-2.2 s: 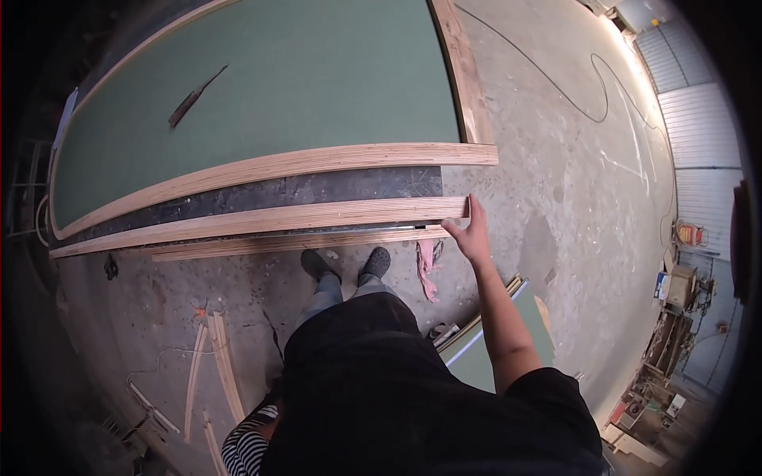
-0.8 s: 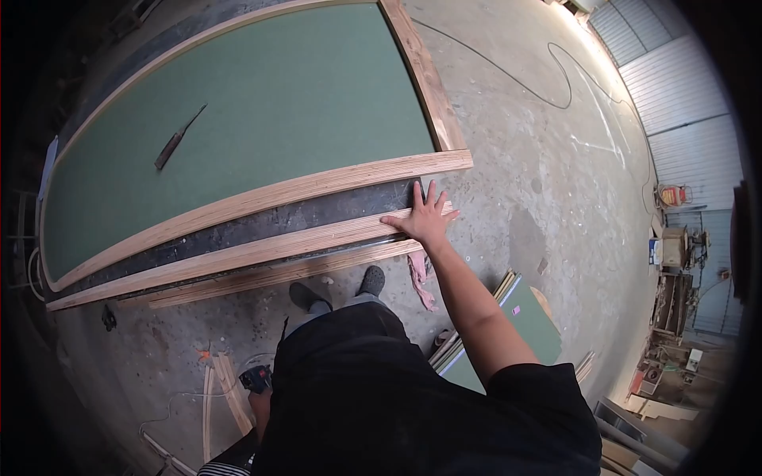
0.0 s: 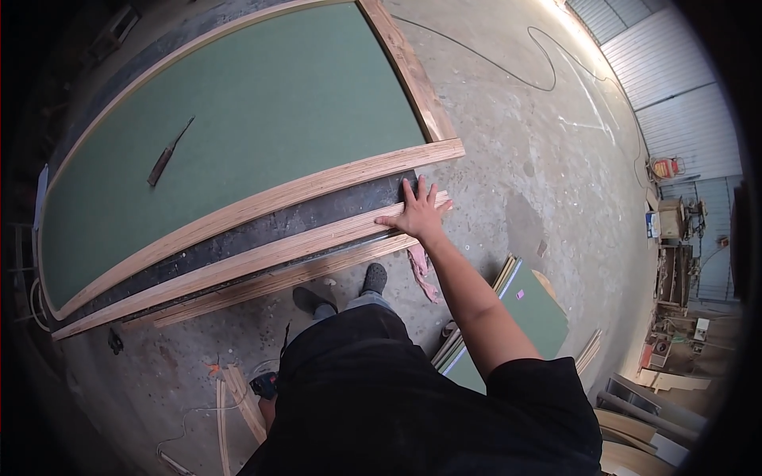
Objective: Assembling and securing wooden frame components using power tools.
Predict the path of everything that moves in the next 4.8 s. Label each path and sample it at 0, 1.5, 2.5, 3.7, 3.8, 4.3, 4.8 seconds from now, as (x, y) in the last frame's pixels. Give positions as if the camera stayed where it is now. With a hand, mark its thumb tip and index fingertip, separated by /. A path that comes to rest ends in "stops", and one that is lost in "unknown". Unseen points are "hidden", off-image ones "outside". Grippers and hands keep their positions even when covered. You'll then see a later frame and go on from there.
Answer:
long plywood strip: hidden (132, 350) (122, 343) (107, 415) (114, 429) (120, 411) (119, 363)
cordless drill: (264, 386) (339, 396) (327, 405) (285, 425) (282, 429) (298, 438) (281, 450)
left hand: (278, 388)/(272, 390) (352, 402)/(351, 401) (339, 408)/(341, 408) (293, 428)/(296, 427) (291, 433)/(294, 431) (307, 443)/(307, 442) (289, 454)/(292, 455)

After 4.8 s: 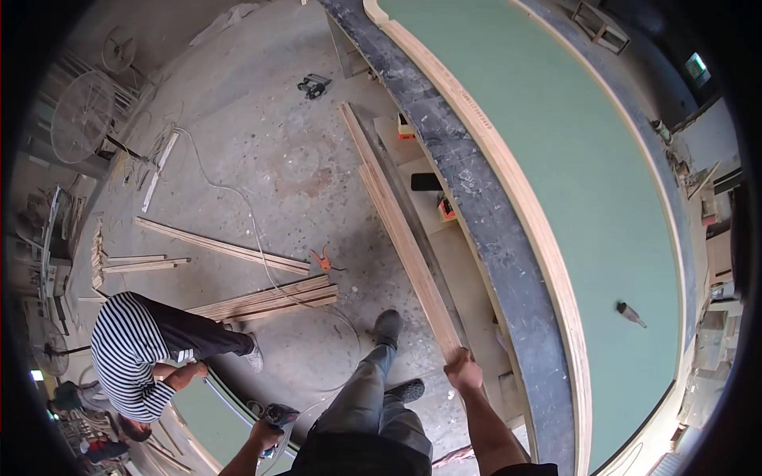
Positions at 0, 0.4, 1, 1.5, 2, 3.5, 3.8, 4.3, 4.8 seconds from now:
long plywood strip: (408, 244) (416, 262) (430, 287) (389, 198) stops
cordless drill: (277, 418) (256, 406) (256, 414) (295, 433) (316, 450) (253, 363) (268, 323) (257, 256) (278, 53)
left hand: (282, 434)/(276, 431) (259, 422)/(257, 423) (256, 431)/(255, 428) (295, 447)/(290, 442) (320, 462)/(316, 455) (265, 375)/(263, 373) (277, 336)/(277, 336) (253, 269)/(250, 277) (278, 60)/(273, 52)
right hand: (448, 366)/(461, 354) (450, 355)/(456, 350) (443, 362)/(454, 354) (440, 435)/(446, 430) (473, 425)/(475, 422) (342, 284)/(345, 275) (403, 210)/(405, 202) (425, 147)/(436, 133) (407, 129)/(425, 120)

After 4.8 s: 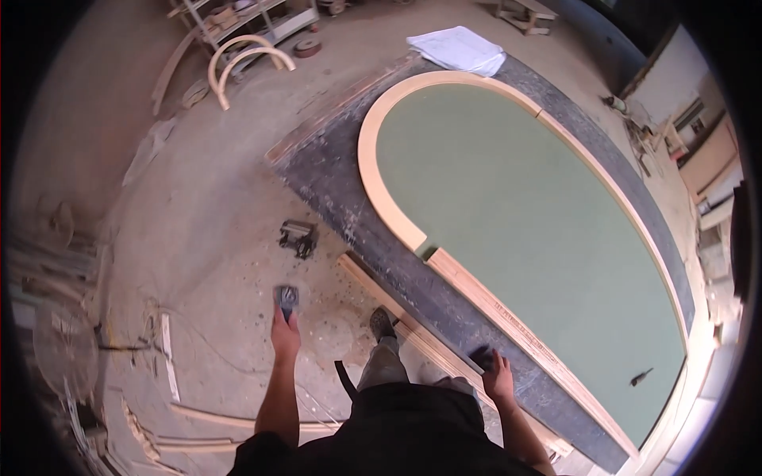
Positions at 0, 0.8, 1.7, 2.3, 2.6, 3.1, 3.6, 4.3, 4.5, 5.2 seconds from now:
cordless drill: (286, 301) (323, 148) hidden hidden hidden hidden hidden hidden hidden hidden
left hand: (295, 314)/(277, 300) (328, 174)/(323, 158) (530, 467)/outside outside unknown
right hand: (488, 374)/(495, 352) (381, 445)/(392, 445) (252, 459)/(291, 421) outside outside outside outside outside outside outside

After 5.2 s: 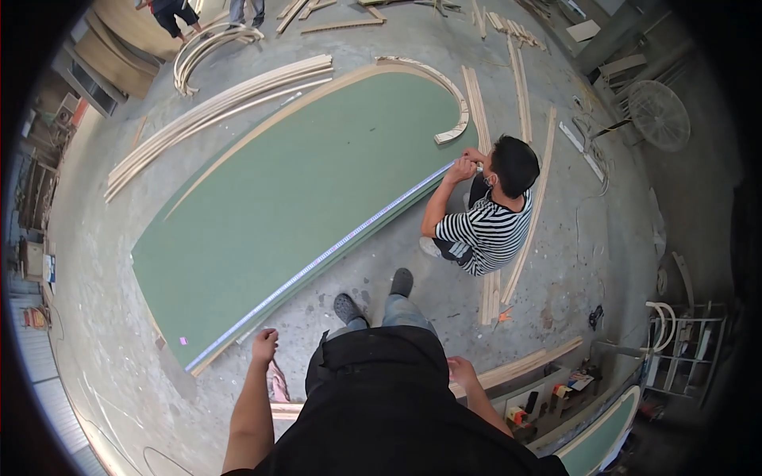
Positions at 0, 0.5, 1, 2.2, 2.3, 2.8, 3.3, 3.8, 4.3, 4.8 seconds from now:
left hand: (277, 332)/(278, 332) (289, 331)/(287, 330) (299, 401)/(301, 398) (288, 410)/(294, 408) (280, 401)/(286, 399) (298, 308)/(301, 304) (313, 315)/(315, 313) (420, 331)/(416, 323) (412, 339)/(404, 332) (511, 319)/(506, 312)
right hand: (446, 361)/(444, 362) (436, 372)/(435, 369) (424, 406)/(416, 405) (413, 428)/(408, 427) (409, 429)/(405, 428) (422, 391)/(420, 386) (404, 419)/(404, 412) (455, 429)/(455, 425) (484, 418)/(483, 415) (506, 413)/(503, 410)

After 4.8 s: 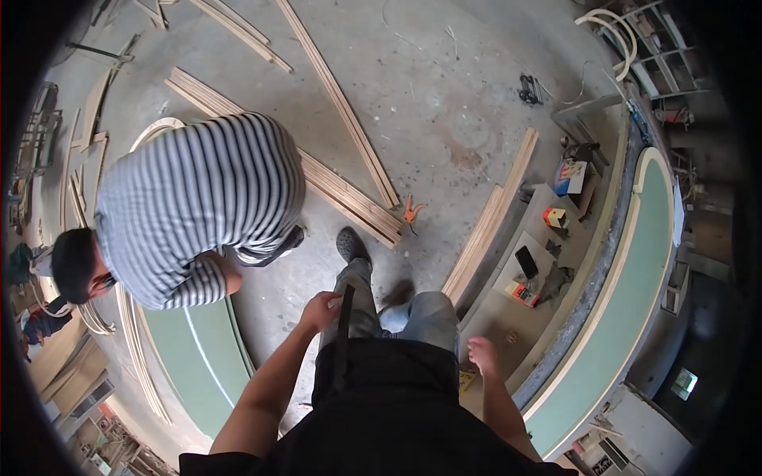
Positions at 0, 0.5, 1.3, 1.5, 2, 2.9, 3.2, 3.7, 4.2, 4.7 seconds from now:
bundle of plywood strips: (341, 101) (341, 101) (364, 114) (348, 98) (407, 221) (409, 256) (370, 264) (355, 276) (381, 342) (452, 415)
left hand: (340, 306)/(338, 296) (370, 305)/(356, 288) (368, 290)/(358, 276) (363, 285)/(354, 275) (381, 187)/(410, 194) (452, 313)/(450, 314) (422, 346)/(422, 346) (404, 363)/(406, 362) (397, 396)/(399, 389) (434, 455)/(435, 449)
right hand: (469, 342)/(466, 340) (403, 225)/(412, 220) (400, 202)/(412, 192) (418, 230)/(431, 217) (507, 416)/(511, 406) (495, 446)/(506, 436) (467, 443)/(478, 433) (446, 434)/(460, 422) outside outside

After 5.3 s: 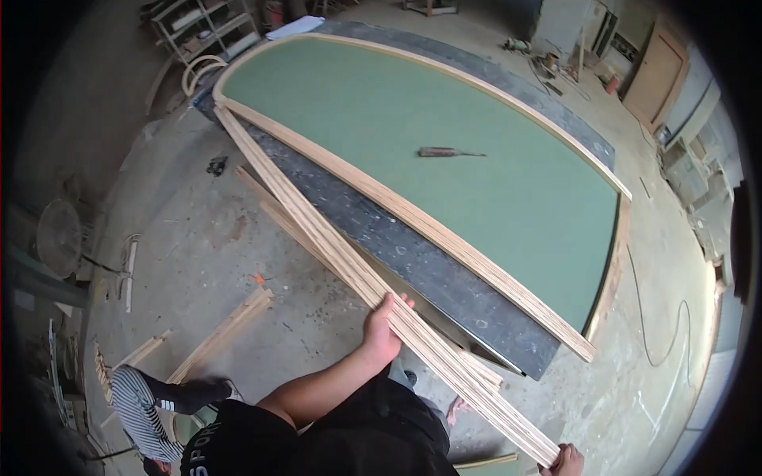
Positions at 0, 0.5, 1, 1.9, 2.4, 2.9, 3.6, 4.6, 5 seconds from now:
bundle of plywood strips: (369, 286) (446, 313) (451, 324) (607, 395) (654, 420) (654, 422) (645, 421) (649, 428) (649, 431)
left hand: (390, 294)/(400, 294) (423, 290)/(434, 287) (554, 427)/(557, 413) (606, 403)/(604, 392) (643, 415)/(647, 398) (654, 418)/(655, 400) (645, 415)/(639, 397) (647, 424)/(648, 400) (648, 425)/(646, 396)
right hand: (539, 464)/(558, 447) (574, 438)/(588, 422) (579, 438)/(590, 419) (629, 429)/(628, 402) (670, 426)/(665, 409) (672, 419)/(652, 413) (655, 428)/(652, 406) (665, 433)/(656, 411) (669, 440)/(657, 416)

